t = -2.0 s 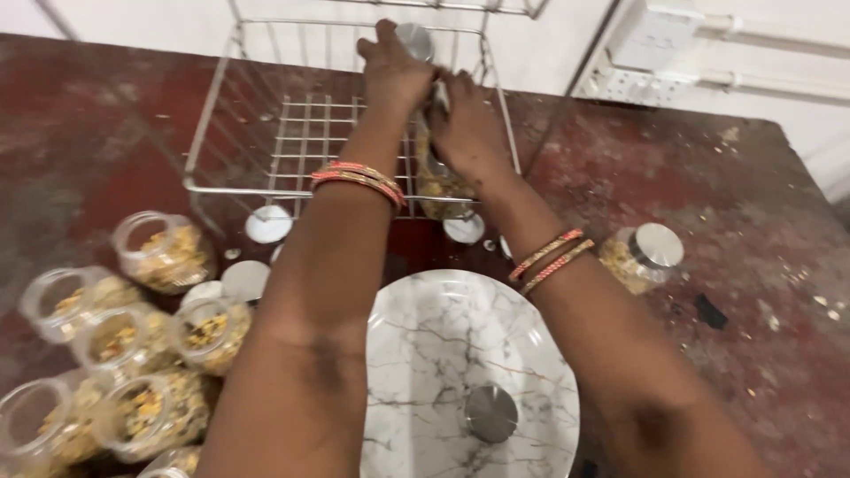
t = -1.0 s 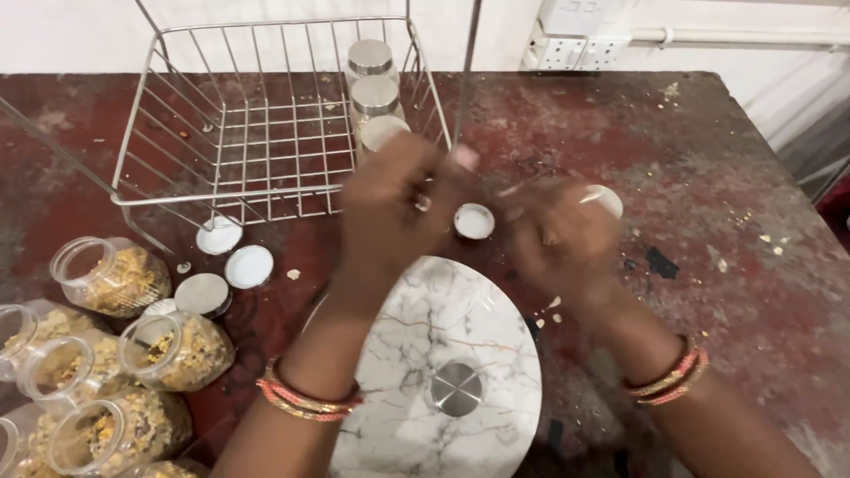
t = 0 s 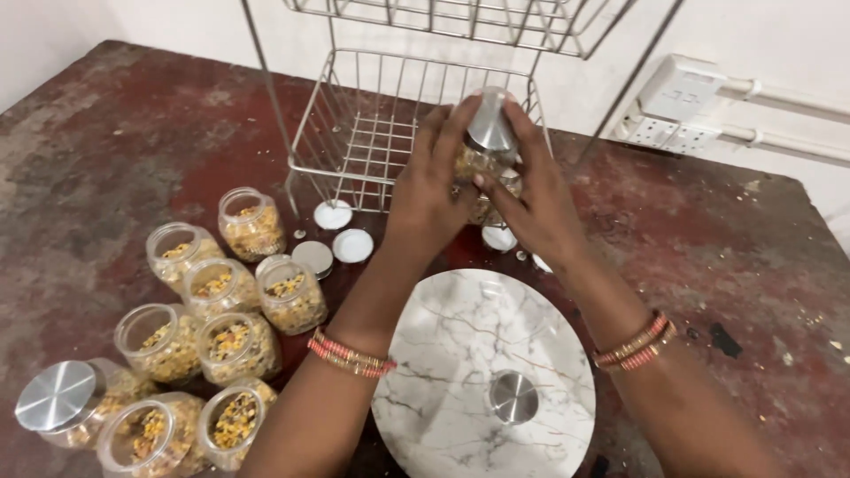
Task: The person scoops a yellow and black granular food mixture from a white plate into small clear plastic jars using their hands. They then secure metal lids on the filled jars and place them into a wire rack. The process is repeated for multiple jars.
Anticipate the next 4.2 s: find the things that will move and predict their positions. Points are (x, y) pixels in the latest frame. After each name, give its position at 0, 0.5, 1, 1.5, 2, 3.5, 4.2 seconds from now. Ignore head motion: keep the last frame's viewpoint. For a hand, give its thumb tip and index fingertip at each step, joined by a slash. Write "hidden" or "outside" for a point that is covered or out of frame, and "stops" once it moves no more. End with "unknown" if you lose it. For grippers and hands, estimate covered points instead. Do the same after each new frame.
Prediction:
small filled clear jar with steel lid: (486, 143) (447, 166) (449, 178) (439, 179) stops
small clear jar of yellow and black mixture: (291, 295) (291, 295) (291, 295) (331, 294) (381, 293) (451, 362) (450, 362)
round steel lid: (513, 397) (513, 397) (513, 397) (497, 390) (526, 394) (459, 354) (460, 348)
left hand: (478, 186)/(472, 99) (446, 164)/(427, 154) (447, 172)/(417, 147) (298, 286)/(252, 252) (399, 320)/(363, 276) (467, 409)/(450, 321) (466, 412)/(452, 324)
right hand: (479, 178)/(510, 97) (455, 169)/(446, 150) (472, 234)/(474, 208) (499, 428)/(478, 378) (517, 422)/(521, 370) (472, 383)/(444, 339) (450, 360)/(467, 335)

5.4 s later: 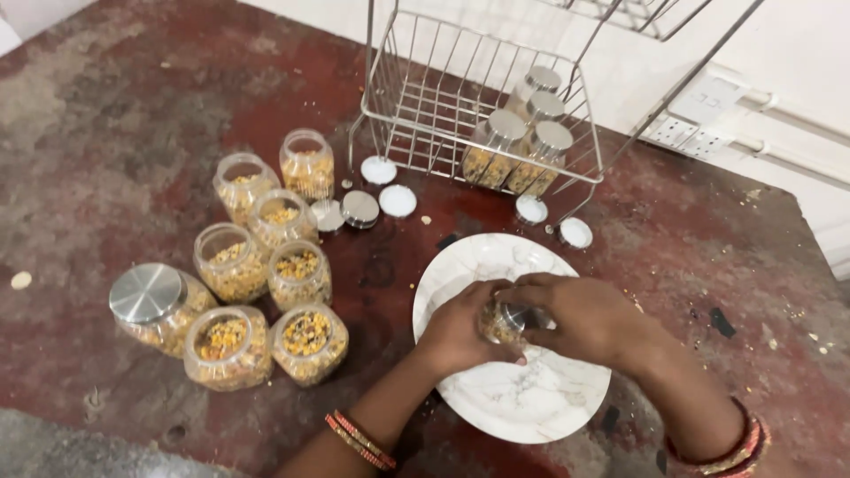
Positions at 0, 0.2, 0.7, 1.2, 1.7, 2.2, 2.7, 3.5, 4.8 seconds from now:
small filled clear jar with steel lid: (491, 149) (491, 149) (491, 149) (491, 149) (491, 149) (491, 149) (511, 154) (532, 104) (506, 121)
small clear jar of yellow and black mixture: (502, 325) (500, 321) (539, 226) (522, 64) (505, 91) (501, 92) (505, 79) stops
round steel lid: (518, 313) (519, 307) (542, 208) (523, 42) (511, 65) stops
left hand: (522, 362)/(508, 288) (523, 366)/(510, 290) (539, 246)/(530, 173) (539, 77)/(519, 24) (476, 99)/(478, 62) (481, 96)/(491, 65) (515, 160)/(511, 121) (542, 84)/(532, 57) (517, 320)/(516, 311)
right hand: (516, 337)/(495, 286) (520, 337)/(505, 288) (548, 243)/(561, 177) (567, 90)/(563, 40) (543, 115)/(528, 83) (559, 99)/(550, 84) (542, 107)/(533, 102) (566, 82)/(557, 69) (565, 344)/(561, 335)

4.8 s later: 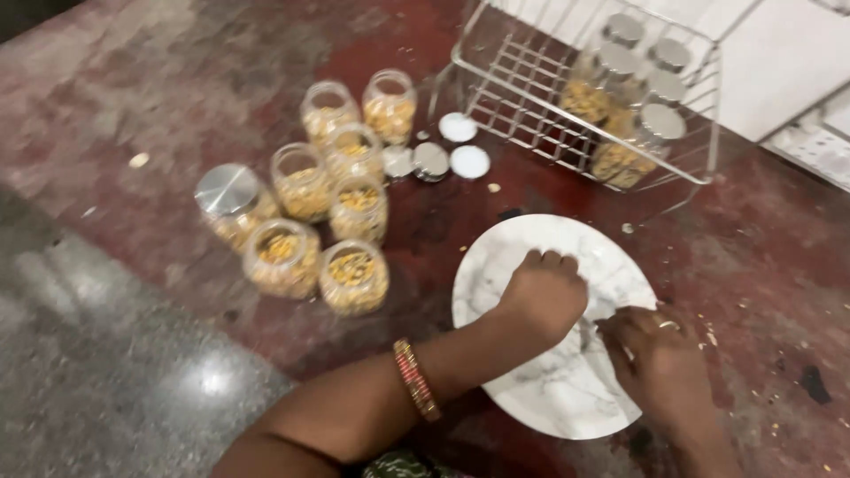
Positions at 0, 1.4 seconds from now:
small clear jar of yellow and black mixture: (353, 276) (579, 341)
left hand: (561, 303)/(563, 293) (594, 388)/(606, 270)
right hand: (607, 339)/(606, 329) (644, 354)/(642, 300)

